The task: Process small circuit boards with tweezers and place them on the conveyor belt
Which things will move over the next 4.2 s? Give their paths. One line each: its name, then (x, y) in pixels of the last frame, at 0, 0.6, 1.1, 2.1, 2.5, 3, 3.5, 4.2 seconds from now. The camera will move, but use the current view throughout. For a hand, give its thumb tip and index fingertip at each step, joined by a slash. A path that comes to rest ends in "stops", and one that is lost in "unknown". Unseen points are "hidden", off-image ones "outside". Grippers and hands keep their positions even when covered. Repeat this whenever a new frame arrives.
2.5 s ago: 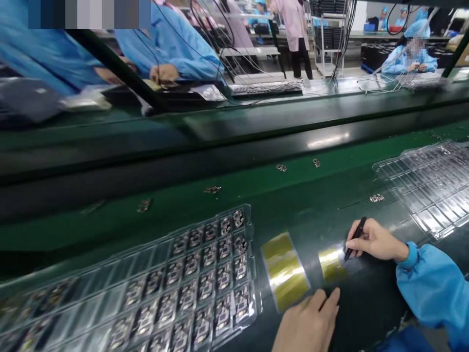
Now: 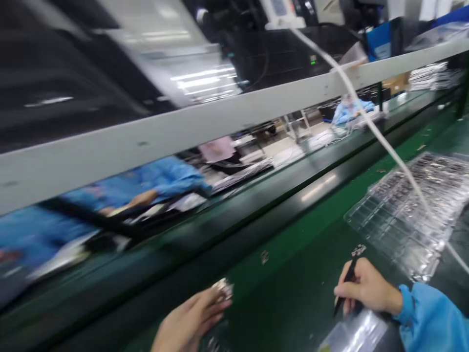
black tweezers: (346, 283) (335, 303) (330, 308) (327, 313) (326, 316) (332, 321) (326, 323) hidden
small circuit board: (223, 290) (308, 344) (305, 346) (305, 347) (303, 349) (302, 351) outside hidden
left hand: (218, 301)/(225, 301) (313, 341)/(311, 335) (316, 343)/(318, 332) (314, 345)/(318, 332) (309, 345)/(318, 336) (308, 345)/(317, 340) (310, 348)/(317, 341) unknown
right hand: (333, 294)/(341, 291) (319, 307)/(326, 308) (313, 314)/(322, 317) (309, 320)/(319, 321) (308, 323)/(318, 324) (316, 331)/(316, 330) (315, 328)/(314, 330) unknown

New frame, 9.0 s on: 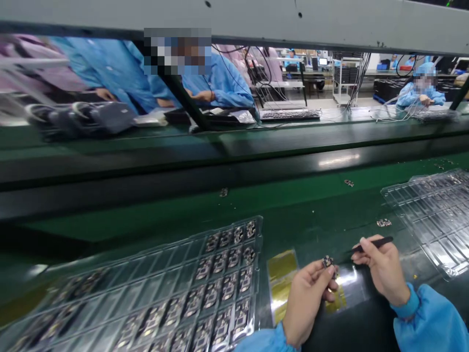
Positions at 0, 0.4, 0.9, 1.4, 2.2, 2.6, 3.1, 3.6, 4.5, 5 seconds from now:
black tweezers: (372, 244) (358, 253) (358, 253) (358, 254) (357, 276) (374, 243) (366, 239) (351, 250) (353, 246) (363, 236)
small circuit board: (331, 266) (334, 265) (333, 264) (332, 263) (330, 263) (318, 238) (243, 199) stops
small circuit board: (349, 183) (349, 183) (349, 183) (349, 183) (349, 183) (349, 183) (349, 183) (349, 183) (349, 183) (303, 188)
left hand: (336, 268)/(336, 270) (340, 268)/(341, 266) (340, 268)/(341, 265) (339, 268)/(340, 270) (333, 264)/(336, 270) (315, 236)/(316, 240) (293, 219)/(288, 214) (339, 303)/(342, 282) (341, 301)/(343, 282) (306, 192)/(298, 197)
right hand: (363, 240)/(363, 245) (347, 248)/(349, 254) (346, 250)/(348, 255) (344, 250)/(347, 257) (344, 275)/(343, 269) (360, 241)/(359, 235) (356, 242)/(354, 242) (340, 257)/(344, 256) (342, 250)/(348, 251) (351, 236)/(355, 240)

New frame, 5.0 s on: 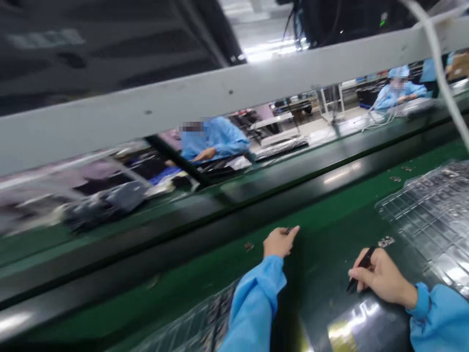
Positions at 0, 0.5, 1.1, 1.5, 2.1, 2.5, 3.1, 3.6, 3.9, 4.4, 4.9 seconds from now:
black tweezers: (361, 268) (364, 258) (367, 274) (360, 282) (358, 283) (358, 283) (357, 289) (369, 279) (366, 280) (358, 296) (351, 290)
small circuit board: (288, 231) (305, 254) (340, 299) (329, 303) (326, 301) (329, 299) (328, 298) (308, 278) (258, 249) (256, 243) (256, 243)
left hand: (299, 228)/(293, 234) (288, 231)/(287, 232) (348, 300)/(345, 293) (345, 299)/(344, 292) (343, 298)/(341, 293) (342, 298)/(342, 292) (332, 294)/(338, 294) (309, 269)/(312, 269) (266, 240)/(263, 239) outside outside/(356, 326)
right hand: (346, 272)/(354, 274) (350, 260)/(357, 263) (354, 270)/(357, 275) (346, 279)/(351, 283) (345, 279)/(349, 284) (345, 279)/(348, 285) (341, 290)/(340, 293) (354, 282)/(354, 274) (350, 284)/(351, 277) (344, 307)/(352, 303) (340, 305)/(347, 299)

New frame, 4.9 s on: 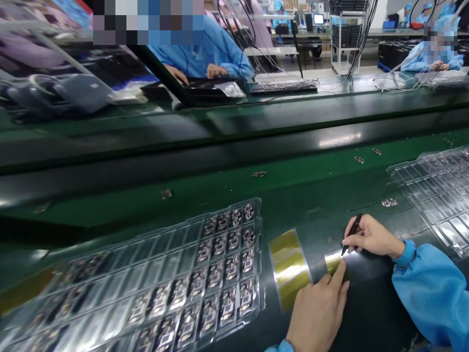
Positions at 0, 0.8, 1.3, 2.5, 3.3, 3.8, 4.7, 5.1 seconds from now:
black tweezers: (352, 234) (389, 210) (400, 212) (369, 228) (368, 229) (368, 230) (385, 232) (380, 230)
small circuit board: (359, 159) (359, 159) hidden (348, 238) (344, 236) (346, 235) (346, 242) (277, 172)
left hand: (345, 286)/(346, 262) (343, 212)/(339, 215) (341, 153)/(336, 155) (347, 238)/(342, 232) (347, 237)/(341, 233) (345, 236)/(339, 233) (336, 235)/(332, 237) (277, 174)/(280, 175)
right hand: (340, 243)/(346, 240) (378, 211)/(379, 214) (387, 213)/(387, 217) (357, 223)/(357, 228) (355, 224)/(354, 231) (354, 225)/(354, 231) (366, 230)/(364, 224) (365, 231)/(364, 223)

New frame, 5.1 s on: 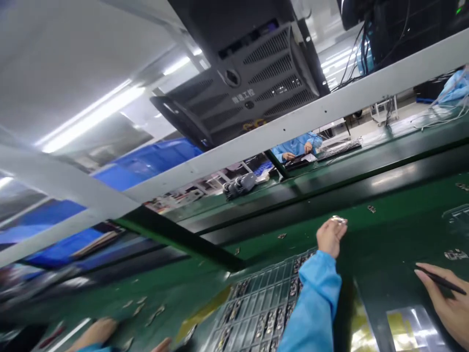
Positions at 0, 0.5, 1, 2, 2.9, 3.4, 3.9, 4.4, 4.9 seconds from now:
black tweezers: (441, 281) (430, 277) (416, 286) (424, 268) (445, 251) (432, 272) (429, 274) stops
small circuit board: (371, 208) (371, 208) (371, 208) (371, 208) (386, 239) (404, 274) (395, 274) (394, 271) (398, 268)
left hand: (339, 220)/(341, 220) (395, 316)/(400, 318) (417, 348)/(415, 320) (367, 232)/(362, 233) (370, 238)/(368, 240) (410, 283)/(400, 275) (409, 282)/(401, 277) (408, 281)/(399, 276) (401, 276)/(399, 277)
right hand: (423, 279)/(421, 270) (417, 278)/(419, 279) (406, 293)/(410, 292) (410, 268)/(417, 272) (429, 242)/(431, 251) (416, 263)/(418, 271) (413, 265)/(416, 272) (411, 265)/(414, 273) (411, 267)/(413, 275)

